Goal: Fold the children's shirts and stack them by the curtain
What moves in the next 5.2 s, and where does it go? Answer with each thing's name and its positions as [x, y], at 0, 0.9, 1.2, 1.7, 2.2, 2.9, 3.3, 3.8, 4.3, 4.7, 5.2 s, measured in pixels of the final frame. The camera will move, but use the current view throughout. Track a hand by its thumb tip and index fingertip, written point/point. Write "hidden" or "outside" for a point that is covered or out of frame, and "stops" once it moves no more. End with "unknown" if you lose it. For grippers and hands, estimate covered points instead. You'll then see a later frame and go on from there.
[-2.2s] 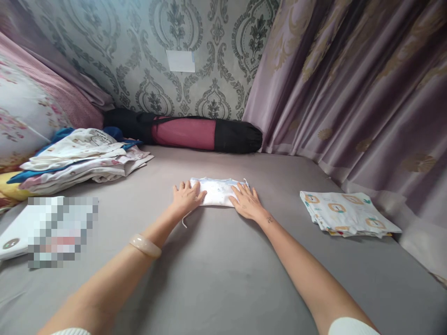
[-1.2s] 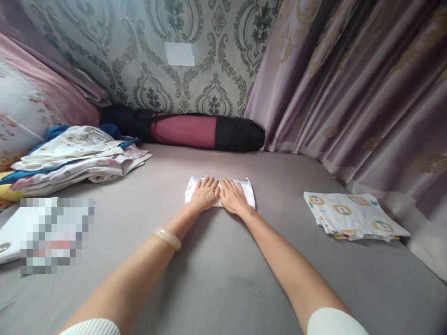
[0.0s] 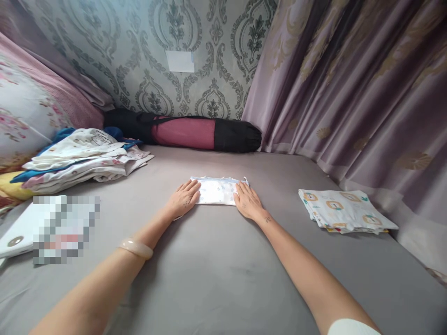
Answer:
left hand: [199, 193]/[201, 184] [195, 194]/[198, 184] [196, 194]/[197, 185] [198, 198]/[201, 188] [197, 197]/[201, 189] [185, 187]/[188, 185] [185, 187]/[188, 185] [180, 189]/[185, 184] [178, 189]/[184, 183] stops
right hand: [235, 194]/[236, 184] [234, 190]/[238, 182] [234, 191]/[239, 182] [222, 190]/[226, 181] [221, 190]/[225, 183] [207, 191]/[211, 182] [198, 190]/[203, 181] [195, 190]/[200, 180] [188, 190]/[195, 180] [183, 186]/[190, 177] [184, 187]/[189, 179]

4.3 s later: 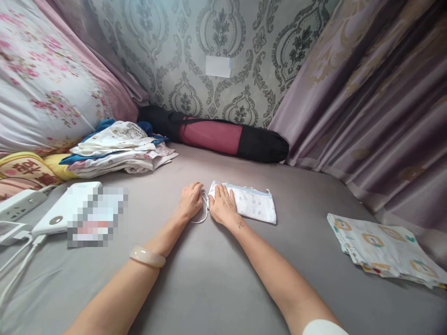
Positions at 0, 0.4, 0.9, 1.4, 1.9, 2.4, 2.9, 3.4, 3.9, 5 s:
left hand: [200, 192]/[206, 187] [195, 191]/[203, 182] [199, 192]/[206, 185] [214, 201]/[221, 193] [216, 203]/[222, 196] [220, 202]/[222, 199] [227, 196]/[225, 191] [228, 196]/[224, 188] [234, 197]/[233, 189] [236, 201]/[238, 195]
right hand: [211, 195]/[217, 186] [205, 190]/[212, 181] [206, 192]/[211, 183] [219, 197]/[221, 187] [222, 198]/[223, 188] unknown

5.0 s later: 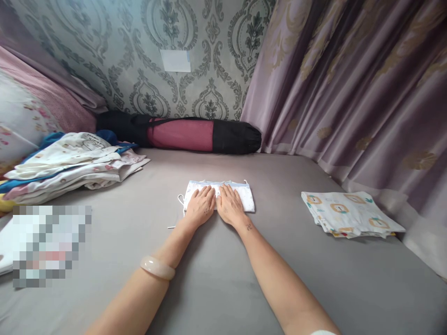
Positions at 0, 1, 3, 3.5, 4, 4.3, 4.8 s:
white children's shirt with blue trim and ties: [219, 195] [219, 195] [220, 197] [263, 200] [248, 195] [226, 179] [212, 182]
right hand: [219, 197]/[220, 187] [211, 194]/[210, 185] [249, 196]/[255, 198] [289, 197]/[296, 202] [278, 195]/[281, 198] [258, 180]/[256, 184] [252, 168]/[246, 175]

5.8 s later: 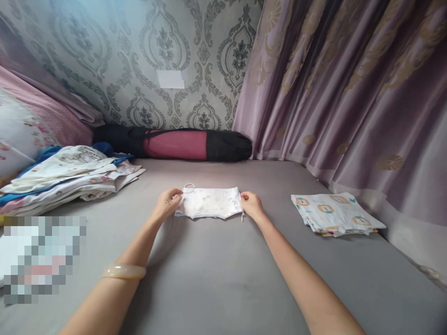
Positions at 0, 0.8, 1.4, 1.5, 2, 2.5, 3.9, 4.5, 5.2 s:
left hand: [181, 197]/[183, 195] [207, 198]/[209, 193] [202, 196]/[201, 192] [197, 196]/[197, 191] [187, 199]/[187, 191] [196, 198]/[196, 191] [190, 198]/[194, 194] [175, 197]/[180, 193] [171, 195]/[176, 192]
right hand: [241, 200]/[238, 196] [210, 199]/[210, 191] [212, 197]/[216, 190] [215, 197]/[219, 190] [229, 201]/[232, 191] [223, 197]/[228, 189] [204, 198]/[208, 189] [197, 198]/[201, 189] unknown

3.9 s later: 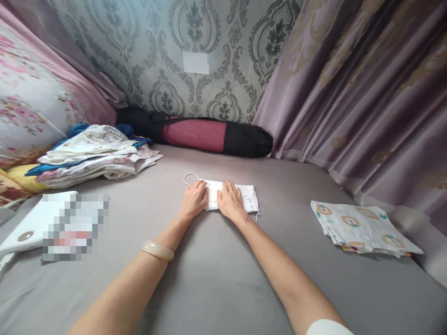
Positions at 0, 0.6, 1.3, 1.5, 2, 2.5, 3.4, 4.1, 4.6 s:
left hand: [205, 190]/[209, 186] [190, 187]/[196, 183] [187, 185]/[192, 181] [187, 184]/[191, 181] [182, 179]/[188, 180] [204, 189]/[209, 183] [213, 195]/[214, 186] stops

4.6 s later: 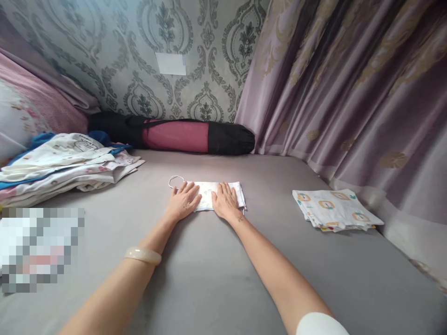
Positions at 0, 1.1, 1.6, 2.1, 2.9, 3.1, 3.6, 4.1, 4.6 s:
white children's shirt with blue trim and ties: [212, 196] [210, 196] [210, 196] [210, 196] [258, 195] [281, 197] [321, 199] [334, 201] [329, 203]
left hand: [200, 196]/[200, 188] [185, 189]/[184, 187] [185, 191]/[180, 196] [189, 192]/[183, 193] [244, 189]/[237, 188] [265, 191]/[258, 190] [306, 197]/[300, 196] [321, 201]/[317, 203] [316, 206]/[312, 207]
right hand: [213, 193]/[219, 184] [235, 189]/[233, 182] [241, 193]/[243, 199] [237, 196]/[239, 196] [287, 196]/[286, 198] [309, 197]/[309, 198] [355, 195]/[352, 197] [376, 194]/[370, 193] [372, 197]/[365, 197]

